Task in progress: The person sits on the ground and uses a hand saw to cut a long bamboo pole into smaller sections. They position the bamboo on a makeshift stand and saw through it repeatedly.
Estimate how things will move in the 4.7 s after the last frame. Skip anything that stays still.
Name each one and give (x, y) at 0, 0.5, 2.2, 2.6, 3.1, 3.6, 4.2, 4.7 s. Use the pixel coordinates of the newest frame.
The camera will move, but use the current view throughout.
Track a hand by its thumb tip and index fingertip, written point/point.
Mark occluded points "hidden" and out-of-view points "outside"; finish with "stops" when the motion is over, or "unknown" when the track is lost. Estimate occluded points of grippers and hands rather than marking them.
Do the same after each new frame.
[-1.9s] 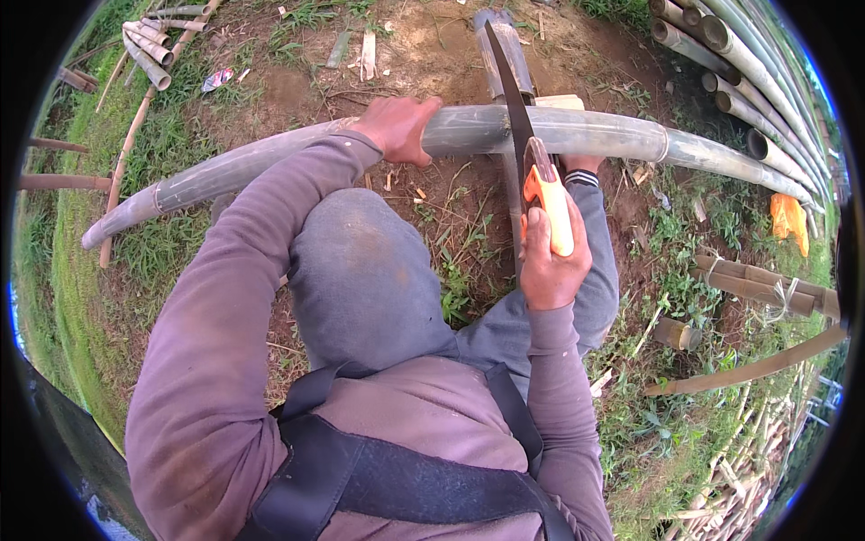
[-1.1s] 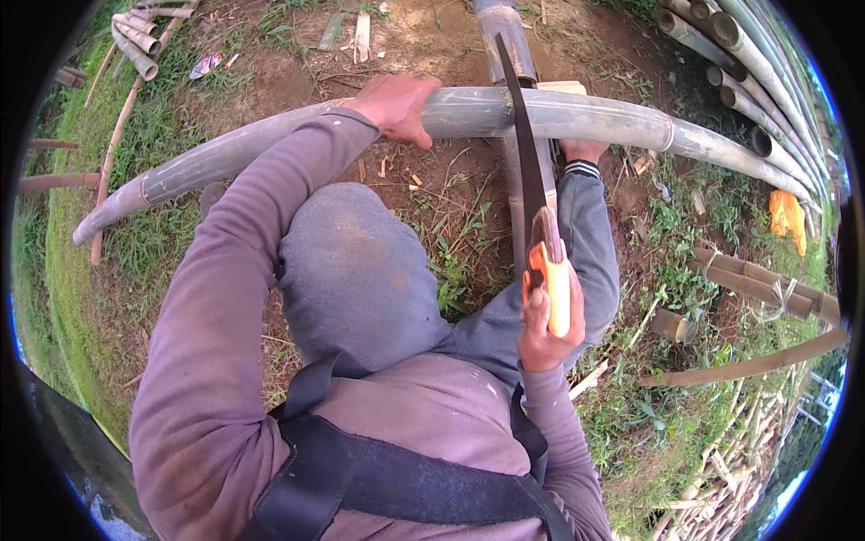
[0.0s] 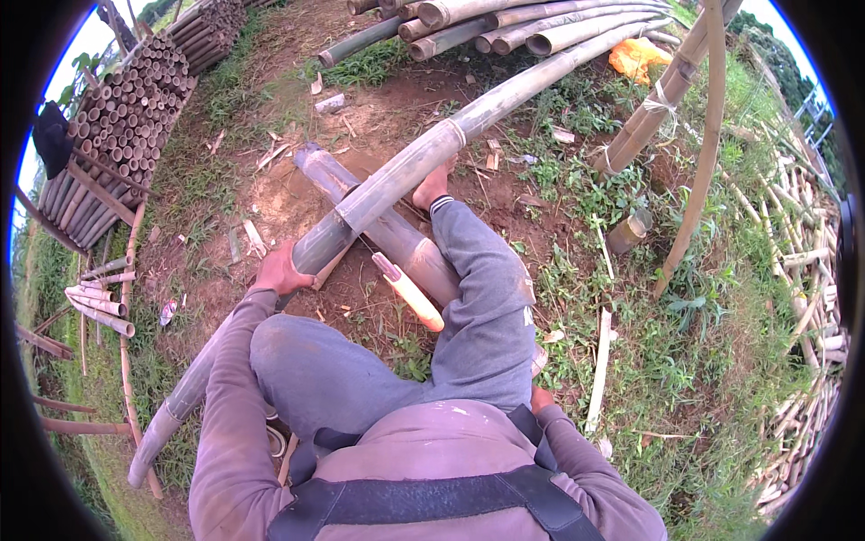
hand saw with orange handle: (381, 261) (381, 261) (380, 244) (373, 239) (377, 250) (379, 248) (392, 251) (391, 256)
left hand: (313, 279)/(296, 245) (321, 282)/(301, 246) (304, 304)/(293, 257) (304, 300)/(291, 253) (243, 358)/(262, 355) (233, 375)/(228, 339) (227, 377)/(225, 340) (253, 343)/(255, 353)
right hand: (519, 397)/(523, 390) (549, 325)/(556, 323) (416, 276)/(427, 252) (409, 278)/(420, 246) (409, 311)/(416, 267) (415, 292)/(421, 270) (428, 294)/(433, 271) (431, 301)/(439, 276)

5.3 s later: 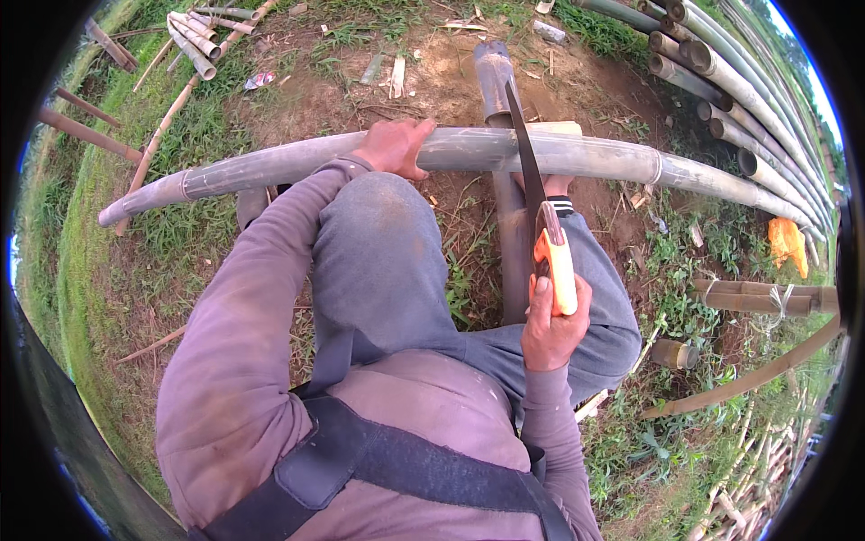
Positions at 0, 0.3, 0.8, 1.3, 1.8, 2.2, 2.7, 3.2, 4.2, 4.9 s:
hand saw with orange handle: (543, 210) (537, 156) (537, 211) (550, 218) (543, 211) (545, 220) (533, 170) (532, 201) (545, 201) (536, 184)
left hand: (420, 171)/(430, 122) (426, 176)/(438, 125) (423, 165)/(431, 117) (415, 177)/(421, 133) (417, 176)/(422, 132) (417, 178)/(424, 132) (414, 177)/(421, 129) (411, 173)/(416, 126) (408, 180)/(412, 135) (409, 169)/(414, 124)
right hand: (543, 281)/(560, 271) (540, 208)/(551, 210) (530, 282)/(548, 276) (553, 288)/(576, 266) (545, 265)/(569, 245) (544, 277)/(566, 257) (532, 222)/(554, 205) (529, 267)/(542, 269) (564, 268)/(583, 247) (544, 242)/(568, 222)

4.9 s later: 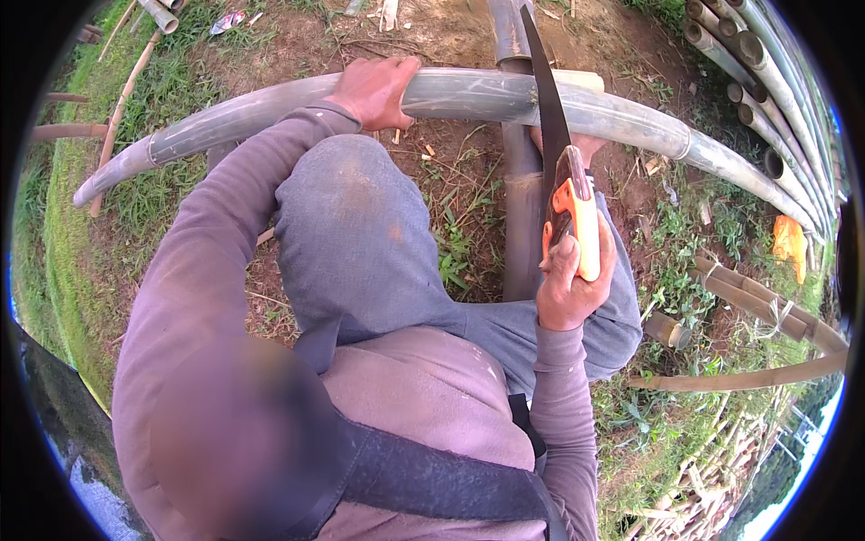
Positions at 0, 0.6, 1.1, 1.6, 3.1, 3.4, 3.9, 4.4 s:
hand saw with orange handle: (564, 160) (564, 127) (559, 117) (565, 191) (564, 239) (563, 224) (570, 233) (566, 128)
left hand: (405, 118)/(412, 66) (410, 127)/(417, 74) (406, 135)/(412, 79) (404, 118)/(410, 57) (416, 137)/(417, 85) (408, 127)/(411, 77) (417, 127)/(419, 74) (415, 124)/(415, 72)
right hand: (567, 233)/(594, 210) (572, 197)/(596, 177) (570, 165)/(591, 146) (554, 279)/(583, 255) (563, 298)/(590, 272) (557, 293)/(585, 265) (556, 313)/(587, 286) (563, 193)/(585, 174)

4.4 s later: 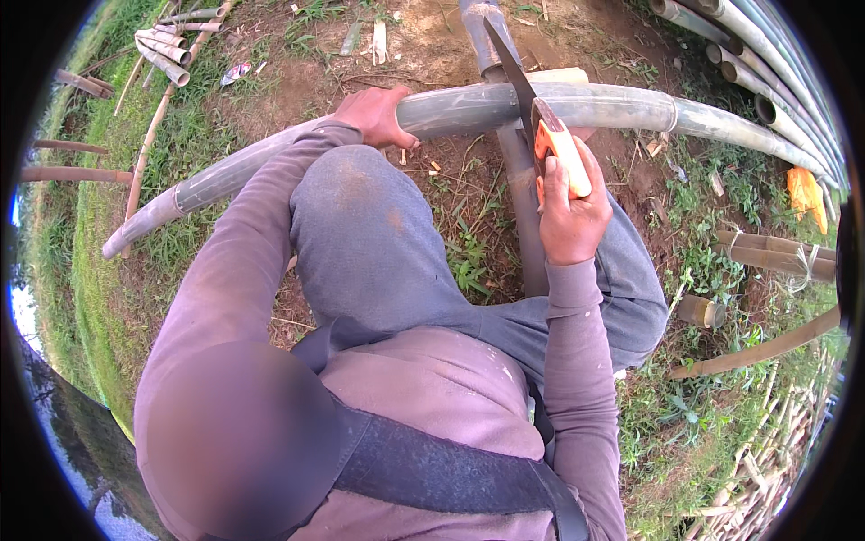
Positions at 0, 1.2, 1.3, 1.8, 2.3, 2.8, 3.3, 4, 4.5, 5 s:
hand saw with orange handle: (538, 112) (591, 182) (575, 160) (544, 136) (537, 121) (533, 133) (544, 187) (530, 124) (532, 136) (548, 197)
right hand: (548, 172)/(568, 152) (610, 273)/(635, 235) (590, 240)/(616, 211) (547, 205)/(570, 182) (540, 186)/(561, 165) (535, 203)/(561, 183) (543, 259)/(558, 252) (528, 184)/(545, 181) (531, 201)/(545, 199) (545, 267)/(557, 263)

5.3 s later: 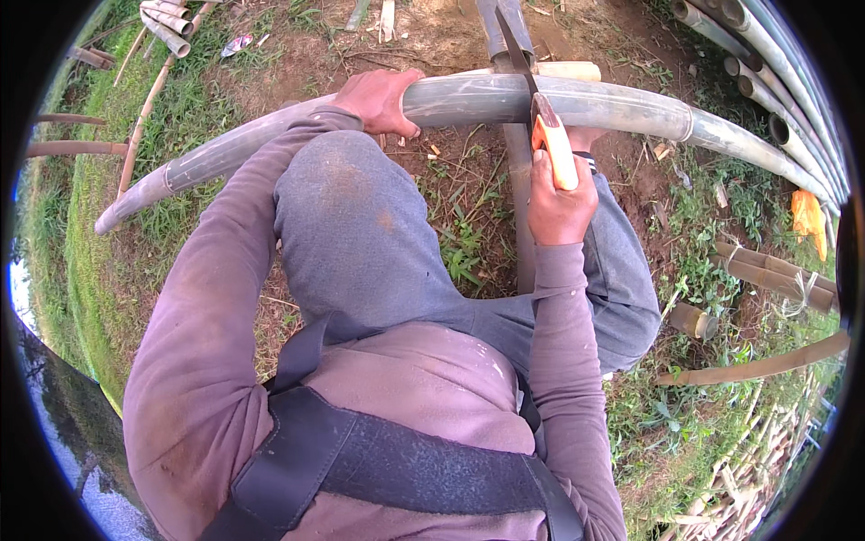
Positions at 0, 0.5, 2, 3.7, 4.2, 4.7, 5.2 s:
hand saw with orange handle: (539, 104) (537, 106) (543, 171) (546, 214) (549, 239) (550, 233) (552, 269)
long gray-green bamboo pole: (496, 99) (496, 96) (495, 103) (479, 100) stops
right hand: (537, 154)/(551, 160) (536, 159)/(550, 162) (544, 233)/(553, 224) (533, 276)/(565, 247) (540, 298)/(573, 265) (541, 287)/(572, 254) (542, 322)/(575, 288)

